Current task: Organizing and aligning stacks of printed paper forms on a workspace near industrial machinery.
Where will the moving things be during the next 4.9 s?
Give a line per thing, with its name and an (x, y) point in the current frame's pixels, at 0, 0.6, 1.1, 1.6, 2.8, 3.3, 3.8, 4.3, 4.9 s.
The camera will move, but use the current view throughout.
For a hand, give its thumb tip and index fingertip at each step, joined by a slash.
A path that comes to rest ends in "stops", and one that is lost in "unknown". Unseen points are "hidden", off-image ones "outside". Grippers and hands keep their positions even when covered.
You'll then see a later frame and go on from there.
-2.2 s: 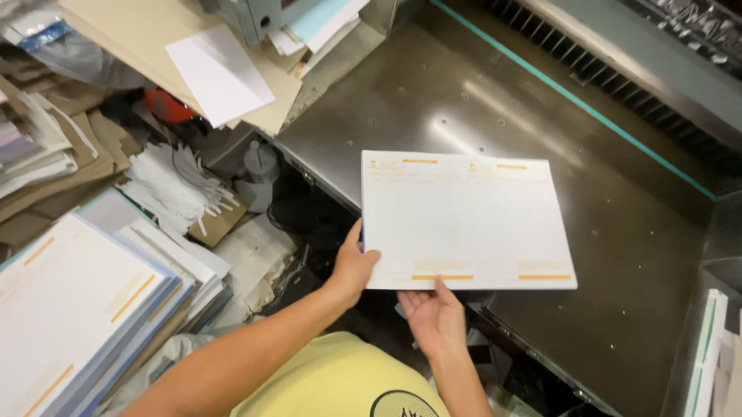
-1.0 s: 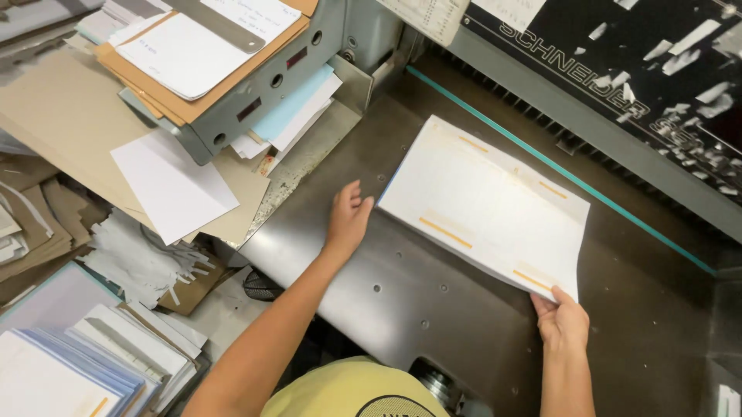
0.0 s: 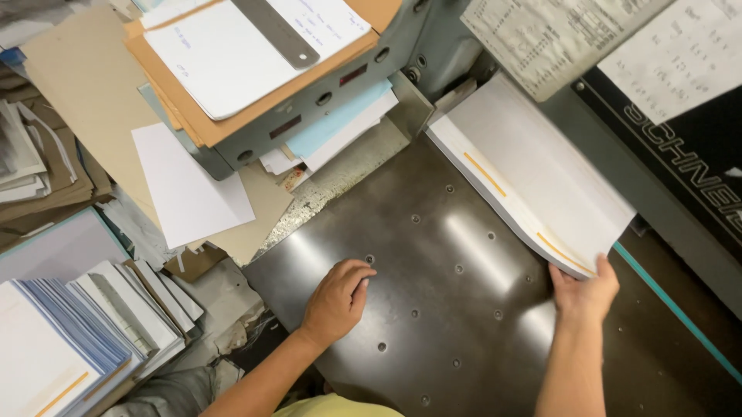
stack of white forms with orange print: (32, 359) (32, 359) (32, 359) (32, 359) (32, 359) outside outside stops
left hand: (366, 282)/(370, 272) (367, 282)/(372, 274) (369, 284)/(375, 276) (367, 277)/(373, 270) (278, 323)/(280, 307) (113, 379)/(69, 364) (99, 394)/(93, 377) stops
right hand: (602, 260)/(589, 254) (589, 255)/(590, 250) (594, 263)/(593, 264) (584, 268)/(598, 263) unknown

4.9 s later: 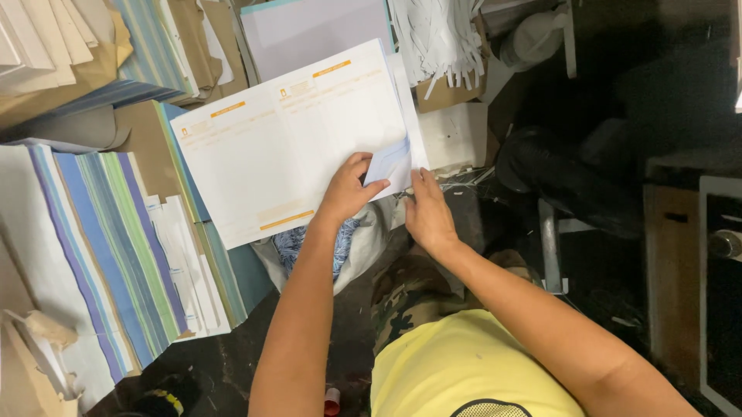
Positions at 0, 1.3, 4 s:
stack of white forms with orange print: (290, 141) (358, 139) hidden
left hand: (387, 184)/(380, 167) (251, 247)/(294, 222) unknown
right hand: (406, 203)/(418, 171) (430, 186)/(434, 175) outside

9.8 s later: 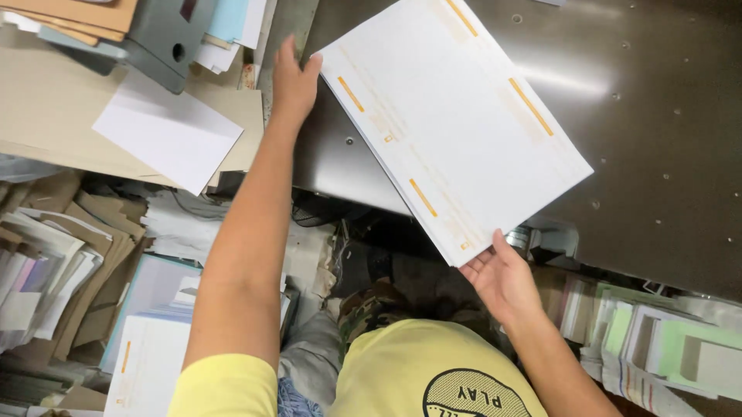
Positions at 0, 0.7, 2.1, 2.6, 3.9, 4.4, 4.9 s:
stack of white forms with orange print: (452, 125) (482, 138) (479, 142) (497, 125) (463, 56) (480, 41) (519, 68)
left hand: (316, 57)/(291, 38) (344, 200)/(324, 191) (360, 173)/(358, 167) (365, 131)/(362, 144) (284, 85)/(262, 61) (286, 92)/(277, 65) (317, 111)/(290, 74)
right hand: (500, 230)/(472, 228) (586, 183)/(583, 171) (591, 107)/(588, 90) (582, 105)/(578, 100) (647, 24)/outside (700, 29)/(688, 14) outside

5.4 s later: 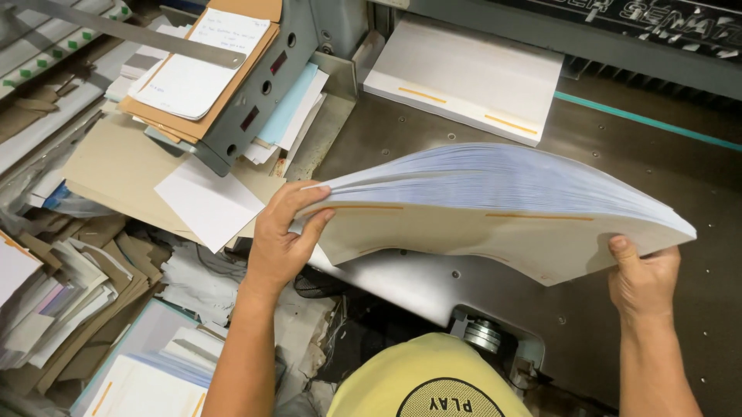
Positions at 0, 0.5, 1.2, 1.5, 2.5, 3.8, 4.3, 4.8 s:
stack of white forms with orange print: (481, 214) (463, 183) (470, 209) (469, 210) (434, 237) (421, 266) (416, 260) (408, 271)
left hand: (332, 215)/(321, 184) (340, 195)/(337, 178) (349, 211)/(333, 177) (351, 215)/(338, 185) (370, 174)/(365, 165) (369, 292)/(355, 280) (361, 258)/(355, 257) (338, 254)/(344, 253)
right hand: (615, 238)/(630, 212) (603, 210)/(612, 190) (617, 226)/(618, 199) (619, 229)/(620, 204) (492, 277)/(487, 274) (471, 249)/(465, 232) (427, 217)/(434, 201) (441, 213)/(430, 205)

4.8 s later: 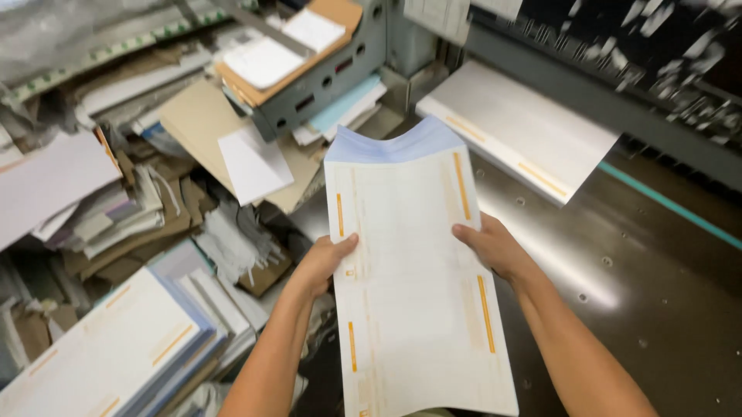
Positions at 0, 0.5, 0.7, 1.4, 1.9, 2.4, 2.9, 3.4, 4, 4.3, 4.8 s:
stack of white forms with orange print: (412, 272) (449, 145) (445, 153) (450, 198) (455, 199) (454, 202) (453, 204) (458, 207) (426, 195) (429, 270) (429, 269)
left hand: (357, 237)/(362, 240) (374, 178)/(367, 141) (364, 159)/(370, 148) (363, 180)/(371, 169) (363, 188)/(365, 165) (370, 203)/(368, 182) (366, 207)/(369, 192) (375, 219)/(374, 200) (370, 258)/(367, 253) (391, 302)/(394, 296) (391, 289)/(395, 294)
right hand: (456, 230)/(450, 223) (527, 172)/(558, 119) (545, 147)/(541, 136) (554, 182)/(549, 161) (573, 190)/(556, 175) (552, 211)/(546, 193) (540, 214)/(531, 202) (537, 226)/(531, 209) (510, 223)/(517, 218) (451, 218)/(462, 212) (570, 280)/(586, 272)

